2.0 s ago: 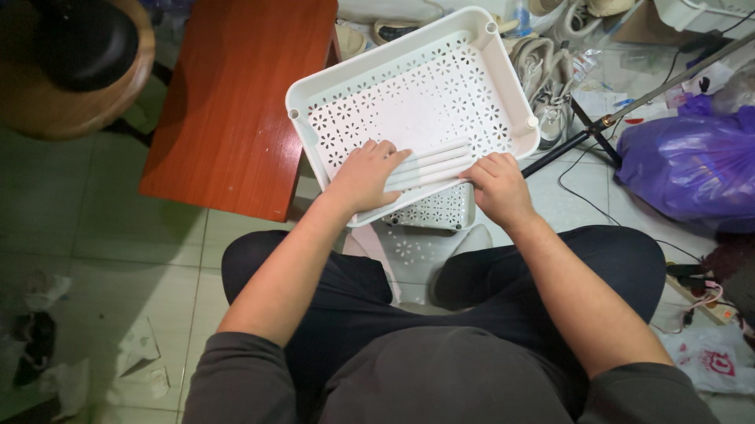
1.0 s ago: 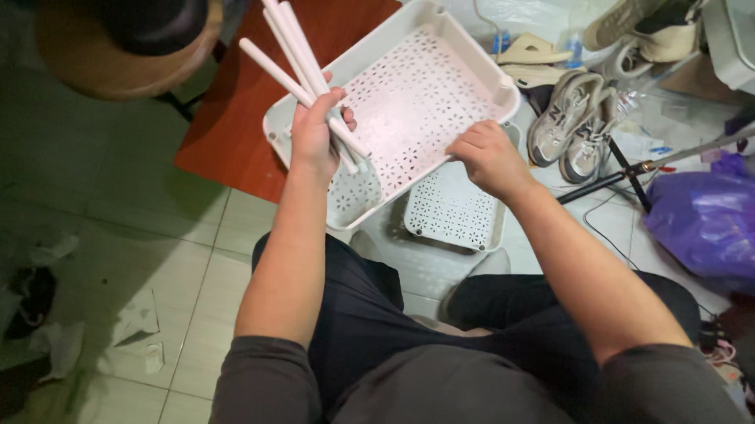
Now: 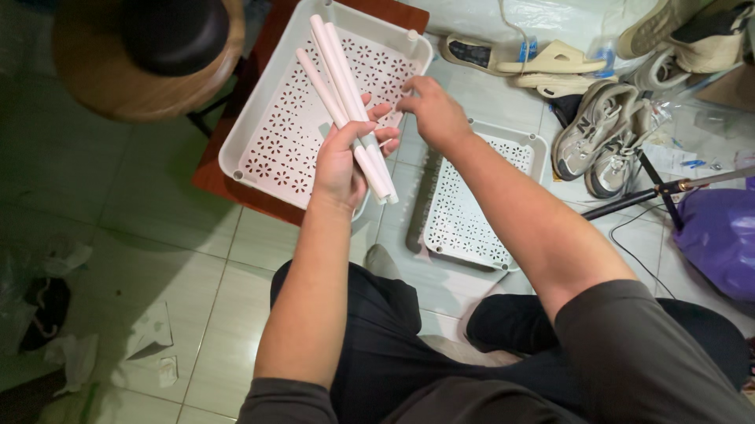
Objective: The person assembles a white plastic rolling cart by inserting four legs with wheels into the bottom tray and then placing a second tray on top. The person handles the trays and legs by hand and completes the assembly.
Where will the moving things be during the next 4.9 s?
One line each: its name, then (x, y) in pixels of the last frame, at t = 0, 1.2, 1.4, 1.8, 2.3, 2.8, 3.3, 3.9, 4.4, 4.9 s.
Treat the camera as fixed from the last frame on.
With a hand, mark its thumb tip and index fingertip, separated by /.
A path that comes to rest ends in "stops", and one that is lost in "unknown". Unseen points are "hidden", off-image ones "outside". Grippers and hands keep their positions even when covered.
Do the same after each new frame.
white plastic tube: hidden (469, 147) (497, 148) (507, 158) (461, 234) (453, 248) (454, 233) (528, 156) (556, 185) (535, 191)
white plastic tube: hidden (418, 159) (418, 157) (366, 84) (365, 115) (376, 118) (372, 122) (362, 156) stops
white plastic tube: hidden (426, 155) (426, 154) (371, 86) (373, 116) (383, 120) (379, 124) (370, 159) stops
white plastic tube: hidden (440, 156) (438, 154) (382, 91) (381, 120) (390, 126) (388, 131) (381, 178) stops
left hand: (368, 126)/(366, 97) (444, 170)/(442, 142) (441, 167)/(435, 143) (363, 130)/(359, 103) (354, 153)/(345, 115) (375, 155)/(347, 118) (376, 154)/(349, 122) (465, 197)/(461, 168) (500, 263)/(501, 217) (479, 269)/(490, 210)
right hand: (419, 113)/(400, 109) (456, 200)/(455, 178) (473, 193)/(469, 181) (488, 208)/(496, 203) (476, 272)/(481, 259) (484, 269)/(479, 266) (483, 254)/(481, 248) (514, 211)/(527, 216) (501, 220)/(523, 226) (515, 231)/(513, 238)

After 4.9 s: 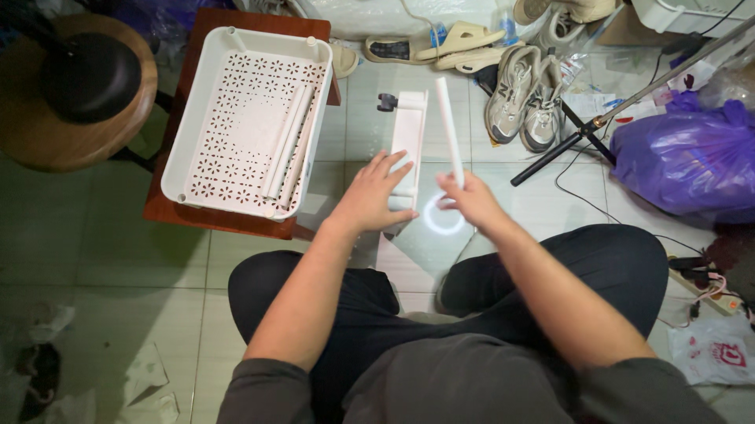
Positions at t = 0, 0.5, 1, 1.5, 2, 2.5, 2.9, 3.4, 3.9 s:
white plastic tube: (451, 139) (478, 201) (477, 196) (475, 198) (474, 197) (474, 194) (477, 194) stops
right hand: (443, 179)/(445, 187) (495, 211)/(503, 207) (496, 205)/(504, 200) (494, 207)/(500, 201) (479, 204)/(480, 194) (478, 202)/(477, 195) (461, 199)/(457, 188) (453, 202)/(450, 191) (451, 201)/(450, 196)

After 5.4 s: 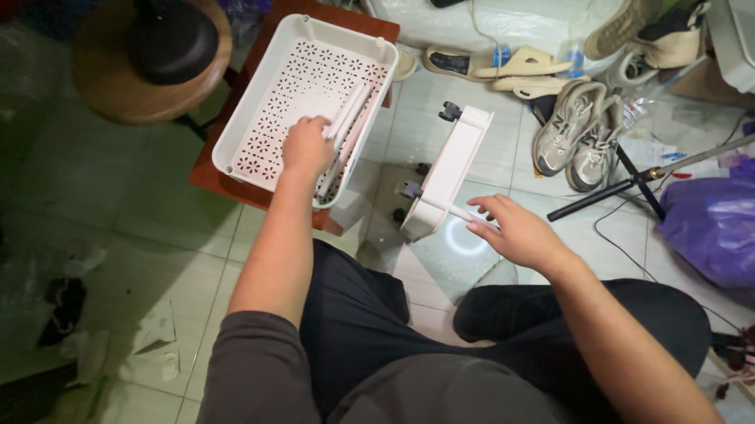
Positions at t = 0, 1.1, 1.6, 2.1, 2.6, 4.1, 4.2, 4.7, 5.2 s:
white perforated tray with wheels: (448, 172) (448, 172) (455, 174) (457, 174) (453, 175) (451, 172) (452, 173) (431, 160) (499, 185)
white plastic tube: (474, 220) (519, 243) (519, 243) (519, 243) (519, 243) (519, 243) (519, 243) (514, 221) (499, 155)
white plastic tube: (339, 124) (550, 155) (561, 161) (560, 155) (559, 153) (537, 147) (541, 149) (533, 127) (497, 56)
left hand: (329, 141)/(329, 123) (506, 198)/(513, 184) (474, 174)/(477, 128) (468, 177)/(482, 129) (463, 181)/(479, 134) (461, 180)/(475, 131) (462, 181)/(477, 131) (449, 164)/(455, 127) (436, 150)/(431, 120)
right hand: (469, 228)/(471, 205) (536, 163)/(526, 146) (544, 161)/(541, 157) (538, 159)/(538, 151) (536, 154)/(534, 145) (510, 150)/(506, 144) (506, 153)/(506, 145) (615, 164)/(626, 147) (571, 204)/(587, 196)

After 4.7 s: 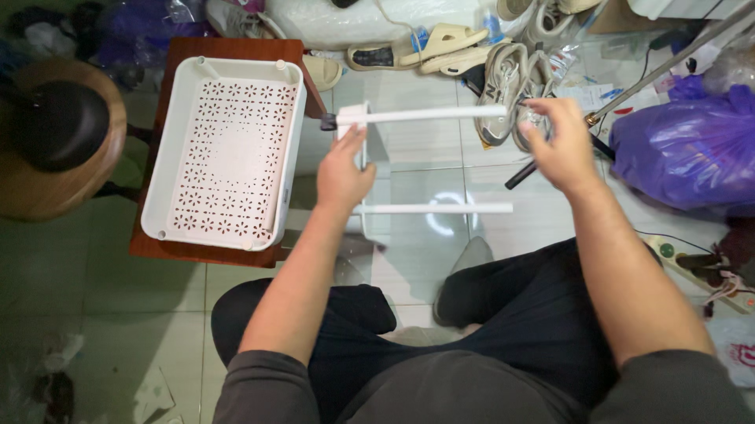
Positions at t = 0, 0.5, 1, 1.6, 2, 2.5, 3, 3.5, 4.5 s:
white perforated tray with wheels: (353, 165) (428, 172) (438, 174) (482, 144) (486, 161) (452, 173) (445, 178) (448, 176) (459, 176)
white plastic tube: (439, 208) (410, 146) (343, 140) (343, 167) (394, 216) (384, 231) (389, 234) (390, 233) (396, 232)
white plastic tube: (434, 113) (380, 49) (336, 39) (355, 95) (390, 154) (377, 176) (380, 179) (383, 181) (401, 170)
white plastic tube: hidden hidden hidden hidden hidden (258, 186) (265, 172) (269, 163) (426, 158)
left hand: (371, 165)/(366, 127) (357, 153)/(346, 124) (344, 159)/(340, 142) (359, 211)/(362, 207) (351, 208)/(357, 202) (265, 180)/(262, 168) (275, 184)/(263, 172) (267, 188)/(259, 172) (413, 177)/(413, 160)
right hand: (526, 128)/(532, 110) (509, 170)/(526, 157) (526, 182)/(528, 169) (562, 148)/(574, 130) (531, 154)/(548, 134) (471, 172)/(488, 149) (448, 177)/(464, 154) (456, 183)/(466, 156) (454, 134)/(454, 119)

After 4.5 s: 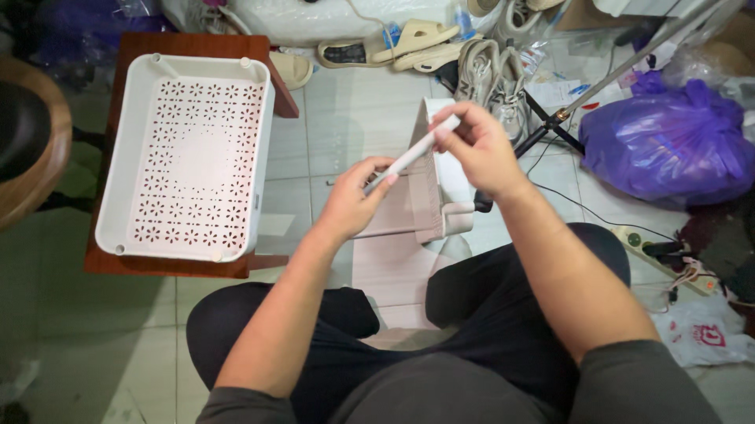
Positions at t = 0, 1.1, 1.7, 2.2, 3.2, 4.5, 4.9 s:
white perforated tray with wheels: (442, 174) (434, 166) (430, 168) (430, 168) (425, 174) (433, 169) (438, 171)
white plastic tube: (410, 157) (352, 132) (352, 128) (353, 129) (359, 112) stops
white plastic tube: hidden hidden hidden hidden hidden (213, 134) (348, 188)
left hand: (398, 176)/(397, 160) (396, 131)/(400, 118) (399, 129)/(403, 117) (398, 127)/(404, 122) (362, 104)/(363, 89) (218, 166)/(204, 154) (349, 199)/(350, 182)
right hand: (436, 133)/(436, 119) (441, 168)/(473, 103) (438, 170)/(457, 108) (435, 171)/(454, 105) (438, 168)/(459, 110) (443, 153)/(464, 121) (442, 151)/(457, 120)

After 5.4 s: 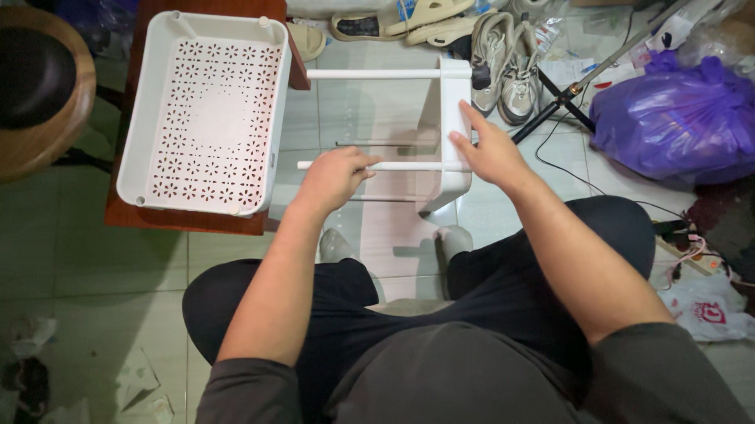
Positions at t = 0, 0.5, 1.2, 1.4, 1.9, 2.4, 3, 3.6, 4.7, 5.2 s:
white perforated tray with wheels: (447, 135) (447, 134) (447, 135) (447, 134) (444, 135) (445, 139) (469, 135) (436, 146) (398, 126) (398, 122)
white plastic tube: (383, 199) (383, 199) (383, 199) (383, 199) (383, 199) (383, 199) (369, 125) (354, 46) (363, 59) hidden
white plastic tube: (377, 144) (377, 144) (377, 144) (377, 144) (377, 144) (377, 144) (399, 93) (427, 55) (429, 53) hidden
white plastic tube: (374, 74) (374, 74) (374, 74) (374, 74) (374, 74) (370, 81) (430, 47) (476, 75) (449, 185) (450, 190)
white plastic tube: (370, 166) (371, 164) (373, 165) (373, 165) (369, 170) (365, 173) (366, 134) (371, 102) (360, 188) (363, 196)
left hand: (370, 175)/(379, 161) (373, 172)/(382, 158) (377, 173)/(387, 159) (380, 171)/(389, 160) (405, 166)/(407, 156) (449, 133)/(433, 119) (459, 158)/(458, 127) (436, 168)/(450, 160) (395, 199)/(399, 197) (396, 200)/(399, 198)
right hand: (451, 136)/(462, 100) (452, 141)/(461, 105) (450, 140)/(461, 105) (449, 141)/(460, 104) (445, 143)/(455, 108) (449, 145)/(451, 112) (494, 116)/(499, 112) (498, 125)/(490, 136) (449, 186)/(440, 181) (444, 171)/(444, 184)

